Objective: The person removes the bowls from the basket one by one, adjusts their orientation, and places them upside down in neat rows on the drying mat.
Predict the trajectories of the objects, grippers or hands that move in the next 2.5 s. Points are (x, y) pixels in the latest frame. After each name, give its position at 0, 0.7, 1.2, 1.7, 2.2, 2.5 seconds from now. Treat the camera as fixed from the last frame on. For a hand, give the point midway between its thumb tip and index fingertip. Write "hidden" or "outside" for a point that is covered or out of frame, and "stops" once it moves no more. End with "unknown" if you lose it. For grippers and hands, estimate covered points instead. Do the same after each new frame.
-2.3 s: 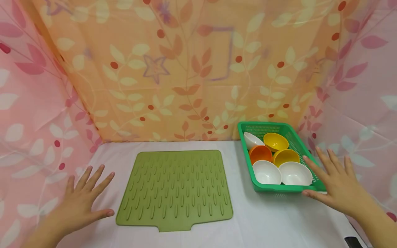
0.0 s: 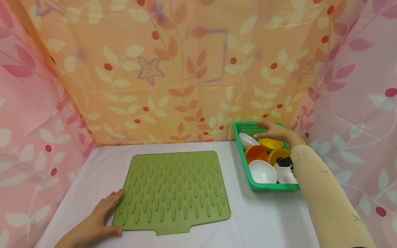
small white bowl: (247, 141) (247, 140) (247, 139) (248, 135) (254, 130) (255, 127)
right hand: (256, 130) (251, 139) (249, 141) (248, 136) (254, 130) (254, 128)

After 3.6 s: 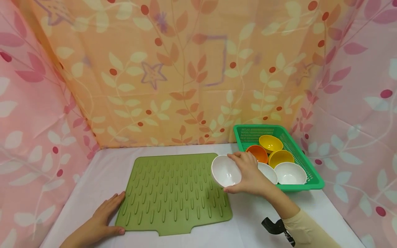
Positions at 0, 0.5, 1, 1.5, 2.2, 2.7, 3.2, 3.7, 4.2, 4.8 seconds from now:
small white bowl: (226, 172) (215, 187) (212, 193) (209, 193) (210, 190) (205, 195) (200, 199) (192, 187) (198, 193) (198, 193)
left hand: (122, 214) (123, 214) (123, 214) (140, 202) (185, 198) (187, 197) (188, 200) (184, 195) (189, 202) (187, 195)
right hand: (225, 173) (214, 190) (211, 196) (208, 196) (208, 193) (203, 198) (200, 203) (204, 188) (202, 194) (203, 192)

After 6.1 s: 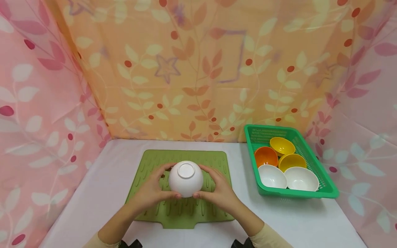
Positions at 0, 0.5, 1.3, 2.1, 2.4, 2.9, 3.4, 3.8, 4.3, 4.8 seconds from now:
small white bowl: (185, 179) (162, 159) (155, 157) stops
left hand: (179, 180) (155, 160) (149, 159) (149, 160) (151, 153) stops
right hand: (194, 180) (169, 159) (161, 158) (159, 159) (159, 159) (160, 159) (166, 155) (192, 156) (254, 151) (267, 152)

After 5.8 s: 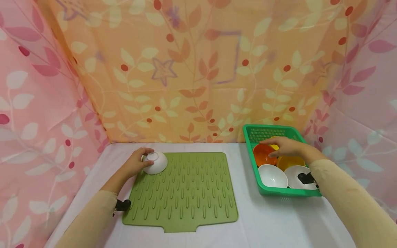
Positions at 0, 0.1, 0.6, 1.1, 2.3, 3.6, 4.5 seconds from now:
orange bowl: (265, 154) (265, 153) (262, 152) (262, 152) (259, 143) (220, 193) (216, 194)
left hand: (151, 157) (151, 157) (152, 158) (152, 157) (152, 157) (151, 158) (162, 157)
right hand: (264, 151) (263, 151) (261, 152) (261, 153) (259, 144) (218, 196) (214, 196)

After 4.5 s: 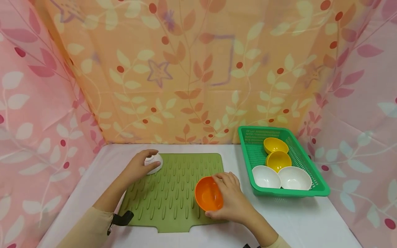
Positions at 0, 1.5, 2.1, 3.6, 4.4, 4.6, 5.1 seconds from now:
orange bowl: (210, 194) (207, 193) (205, 193) (203, 190) (201, 189) (200, 187) (197, 187)
left hand: (157, 158) (191, 196) (193, 196) (193, 196) (191, 191) stops

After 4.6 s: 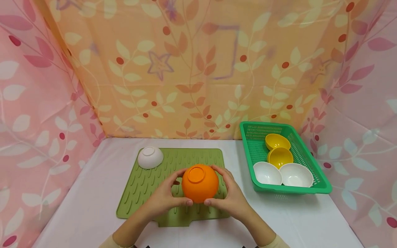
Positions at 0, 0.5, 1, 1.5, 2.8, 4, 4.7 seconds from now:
orange bowl: (200, 183) (198, 184) (196, 183) (191, 167) (181, 157) stops
left hand: (191, 187) (190, 186) (189, 186) (183, 169) (174, 161) (181, 153) (181, 153)
right hand: (207, 184) (205, 186) (204, 186) (198, 169) (185, 158) (186, 158) (213, 147)

